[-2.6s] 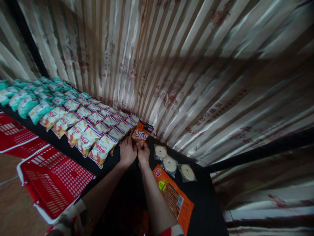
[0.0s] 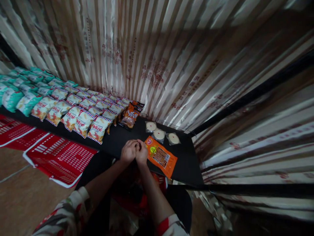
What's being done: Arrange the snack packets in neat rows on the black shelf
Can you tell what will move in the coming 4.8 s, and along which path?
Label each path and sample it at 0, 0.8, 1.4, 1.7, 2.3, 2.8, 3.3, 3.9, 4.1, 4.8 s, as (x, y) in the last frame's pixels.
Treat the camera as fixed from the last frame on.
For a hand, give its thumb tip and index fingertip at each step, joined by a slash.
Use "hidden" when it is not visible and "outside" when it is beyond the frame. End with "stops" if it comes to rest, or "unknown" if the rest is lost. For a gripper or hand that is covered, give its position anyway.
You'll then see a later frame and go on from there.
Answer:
orange and black snack packet: hidden hidden (133, 190) (131, 192) (130, 200) (127, 187) (133, 172) (131, 166) (130, 165) (134, 175)
left hand: (134, 146)/(139, 144) (133, 196)/(135, 181) (127, 192)/(135, 182) (122, 193)/(129, 184) (115, 196)/(123, 192) (118, 167)/(123, 162) (119, 166)/(124, 165) (131, 162)/(128, 159) (129, 159)/(128, 159) (138, 170)/(136, 164)
right hand: (138, 145)/(136, 140) (140, 184)/(138, 179) (141, 186)/(138, 179) (141, 185)/(140, 179) (140, 186)/(138, 183) (141, 185)/(138, 179) (146, 175)/(145, 171) (143, 176)/(144, 171) (141, 178)/(141, 171) (142, 168)/(140, 171)

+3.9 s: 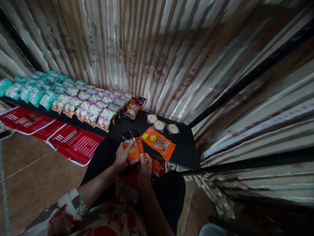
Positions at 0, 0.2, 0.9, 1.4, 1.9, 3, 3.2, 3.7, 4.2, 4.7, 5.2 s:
orange and black snack packet: (133, 146) (132, 145) (136, 152) (138, 149) (137, 146) (136, 141) (134, 139) (130, 139) (130, 139) (127, 140) (130, 138)
left hand: (133, 141)/(131, 141) (131, 139)/(130, 141) (138, 147)/(137, 145) (137, 151)/(137, 149) (136, 150)/(134, 147) (132, 146)/(130, 142) (130, 143)/(131, 142) (130, 143)/(131, 145) (129, 144)/(130, 143) (125, 141)/(127, 142) (126, 140)/(127, 140)
right hand: (143, 154)/(145, 153) (141, 155)/(142, 152) (142, 147)/(141, 151) (145, 142)/(143, 146) (143, 141)/(141, 143) (135, 150)/(140, 142) (132, 151)/(137, 141) (130, 152)/(130, 144) (136, 150)/(133, 146) (131, 150)/(135, 145) (130, 150)/(132, 146)

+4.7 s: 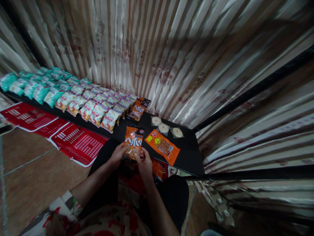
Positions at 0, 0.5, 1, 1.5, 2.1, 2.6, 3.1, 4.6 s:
orange and black snack packet: (133, 143) (135, 141) (138, 136) (139, 126) (138, 116) (136, 113) (135, 114) (134, 116)
left hand: (131, 144)/(132, 145) (132, 144)/(132, 142) (133, 145)/(132, 138) (133, 134)/(133, 127) (132, 127)/(132, 119) (132, 127)/(133, 117) (132, 127)/(133, 118) (133, 134)/(135, 125)
right hand: (136, 153)/(140, 148) (135, 153)/(137, 149) (138, 143)/(138, 144) (138, 132)/(141, 132) (137, 123)/(140, 123) (136, 120)/(138, 119) (135, 119)/(137, 119) (139, 134)/(139, 130)

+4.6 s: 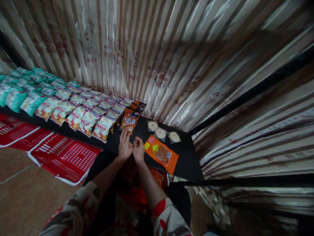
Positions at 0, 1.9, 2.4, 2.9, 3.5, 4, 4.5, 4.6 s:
orange and black snack packet: hidden (146, 183) (140, 184) (138, 181) (138, 183) (136, 189) (139, 190) (139, 190)
left hand: (129, 143)/(131, 132) (145, 184)/(145, 182) (142, 179)/(138, 174) (142, 180)/(135, 172) (137, 185)/(135, 174) (138, 187)/(139, 176) (141, 181)/(142, 172) (142, 178)/(141, 171)

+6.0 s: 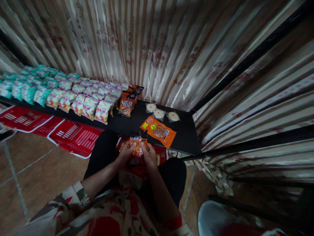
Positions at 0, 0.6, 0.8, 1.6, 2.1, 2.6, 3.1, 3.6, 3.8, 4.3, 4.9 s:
orange and black snack packet: (137, 145) (136, 142) (136, 142) (141, 137) (139, 137) (136, 134) (130, 134) (123, 133) (120, 132) (118, 130) (121, 132)
left hand: (138, 143)/(138, 142) (135, 136)/(134, 137) (135, 135)/(135, 137) (138, 144)/(137, 140) (136, 141)/(136, 139) (132, 141)/(128, 134) (126, 140)/(125, 135) (120, 135)/(122, 135) (119, 134)/(121, 134) (118, 133)/(121, 132) (117, 130)/(123, 131)

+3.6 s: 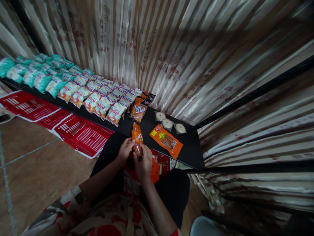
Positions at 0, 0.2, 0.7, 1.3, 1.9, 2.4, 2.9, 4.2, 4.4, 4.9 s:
orange and black snack packet: (137, 139) (135, 138) (134, 135) (136, 138) (139, 134) (140, 128) (141, 123) (138, 114) stops
left hand: (135, 140)/(135, 140) (135, 140)/(135, 139) (134, 138)/(135, 138) (134, 136)/(137, 137) (136, 134)/(137, 134) (136, 133)/(136, 129) (135, 128)/(134, 122) (133, 127)/(134, 118) (134, 125)/(134, 118) (139, 118)/(135, 110)
right hand: (137, 152)/(140, 145) (134, 153)/(136, 144) (135, 158)/(133, 144) (142, 143)/(142, 140) (142, 140)/(141, 139) (142, 134)/(141, 134) (139, 129)/(141, 128) (138, 120)/(138, 118) (138, 120)/(139, 118) (142, 121)/(143, 117)

